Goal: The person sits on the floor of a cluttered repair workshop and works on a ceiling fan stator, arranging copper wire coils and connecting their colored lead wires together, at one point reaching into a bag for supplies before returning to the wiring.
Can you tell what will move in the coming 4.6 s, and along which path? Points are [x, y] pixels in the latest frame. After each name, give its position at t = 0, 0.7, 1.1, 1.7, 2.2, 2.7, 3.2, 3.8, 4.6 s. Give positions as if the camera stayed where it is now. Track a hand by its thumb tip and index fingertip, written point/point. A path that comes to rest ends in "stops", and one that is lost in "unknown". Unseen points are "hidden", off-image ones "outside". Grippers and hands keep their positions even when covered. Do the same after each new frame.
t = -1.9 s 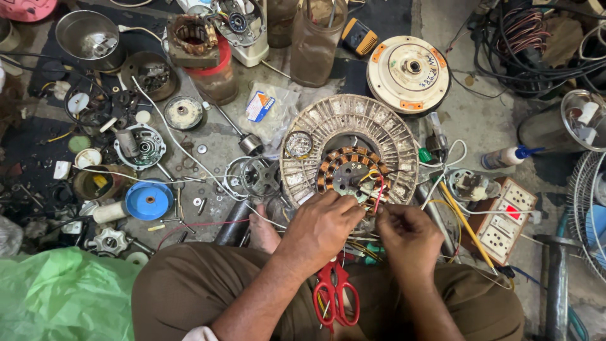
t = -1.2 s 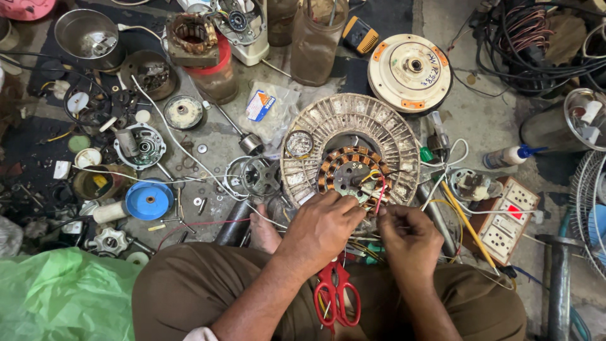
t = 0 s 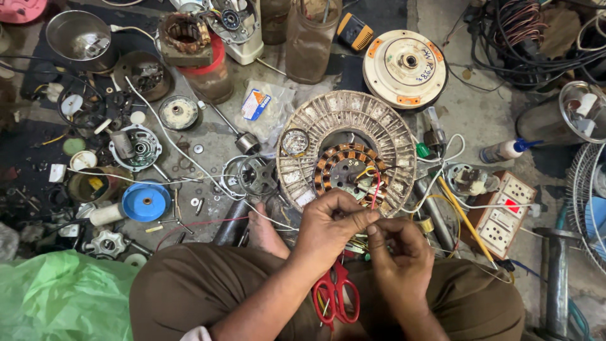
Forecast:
left hand: [373, 215]/[363, 217] [352, 230]/[362, 217] [352, 233]/[364, 217] [354, 233]/[365, 219] stops
right hand: [371, 228]/[379, 228] [392, 222]/[397, 221] [381, 217]/[386, 213] [386, 219]/[389, 215] [391, 215]/[392, 214] [391, 213]/[394, 208] stops

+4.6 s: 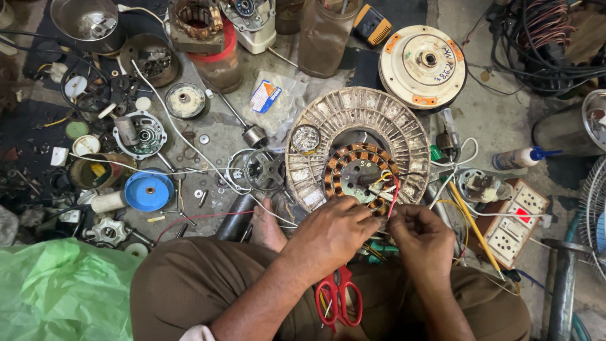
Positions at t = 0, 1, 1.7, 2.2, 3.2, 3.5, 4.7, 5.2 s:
left hand: [363, 237]/[374, 223] [362, 236]/[373, 222] [359, 237]/[372, 223] [360, 237]/[370, 225] [380, 250]/[379, 226] [328, 190]/[341, 196] [312, 204]/[312, 205] [357, 281]/[355, 264]
right hand: [394, 217]/[396, 210] [395, 214]/[401, 207] [392, 215]/[397, 209] [390, 214]/[398, 210] [399, 220]/[403, 218] [421, 325]/[420, 319] unknown

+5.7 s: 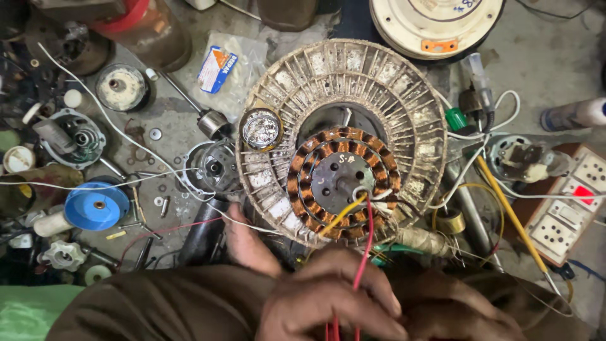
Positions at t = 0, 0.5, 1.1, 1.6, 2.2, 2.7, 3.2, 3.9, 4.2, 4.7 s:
copper-wound fan stator with colored leads: [343, 183] [342, 172] [344, 166] [347, 171] [350, 169] [349, 171] [348, 169] [351, 168] stops
thin binding thread: hidden [416, 273] [378, 243] [368, 239] [372, 237] [377, 237] [374, 239] [371, 237] hidden hidden
left hand: [368, 338]/[389, 320] [392, 246]/[404, 211] [350, 218]/[358, 204] [350, 211]/[352, 190] [351, 216]/[357, 188] [357, 228]/[375, 211] [346, 230]/[358, 222] [343, 210]/[353, 186] stops
right hand: outside [426, 284]/[428, 277] [437, 220]/[437, 215] [398, 211]/[401, 208] [399, 204]/[406, 202] [404, 218]/[405, 218] [395, 229]/[402, 223] [403, 209]/[409, 212] [402, 205]/[408, 205] [405, 201]/[409, 198]

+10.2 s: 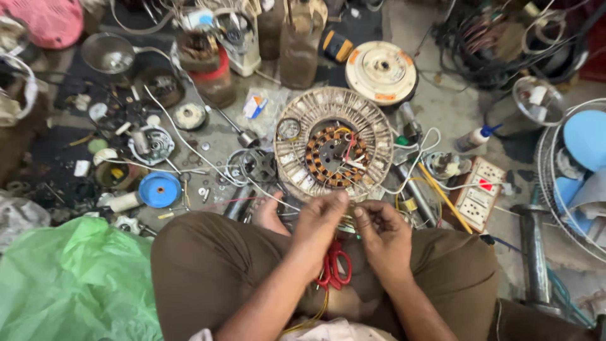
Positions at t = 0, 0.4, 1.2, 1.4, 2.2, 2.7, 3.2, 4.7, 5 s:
thin binding thread: [348, 208] [349, 198] [354, 200] [366, 204] [375, 202] [357, 216] [357, 217] hidden hidden
left hand: [343, 200]/[348, 201] [343, 190]/[345, 189] [332, 184]/[340, 175] [342, 208]/[357, 187] [338, 207]/[350, 196] [341, 193]/[339, 177] [349, 194]/[343, 180] stops
right hand: [357, 213]/[358, 209] [349, 203]/[349, 201] [371, 203]/[370, 204] [381, 196]/[379, 197] [405, 191]/[399, 192] [370, 197]/[374, 197] [371, 194]/[374, 194] stops

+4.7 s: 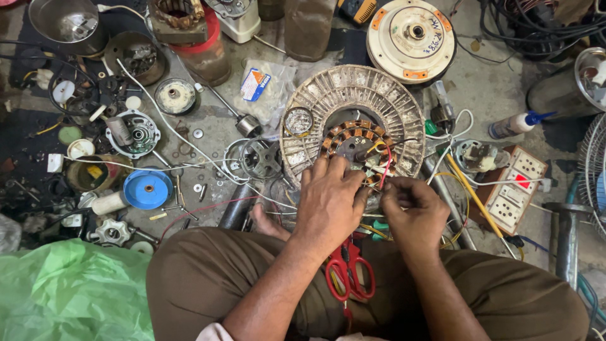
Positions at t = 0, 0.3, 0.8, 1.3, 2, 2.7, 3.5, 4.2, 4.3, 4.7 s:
thin binding thread: hidden hidden hidden hidden [381, 215] [377, 215] [364, 215] stops
left hand: [367, 192]/[360, 181] [368, 193]/[361, 181] [368, 194]/[360, 180] [365, 193]/[359, 188] [370, 206]/[379, 189] [363, 198]/[373, 179] [354, 171]/[356, 168] [357, 174]/[360, 170] stops
right hand: [388, 186]/[391, 181] [388, 187]/[393, 184] [389, 188]/[394, 185] [389, 188]/[397, 186] [389, 207]/[394, 201] [390, 206]/[394, 205] [381, 193]/[384, 190] [381, 188]/[386, 188] stops

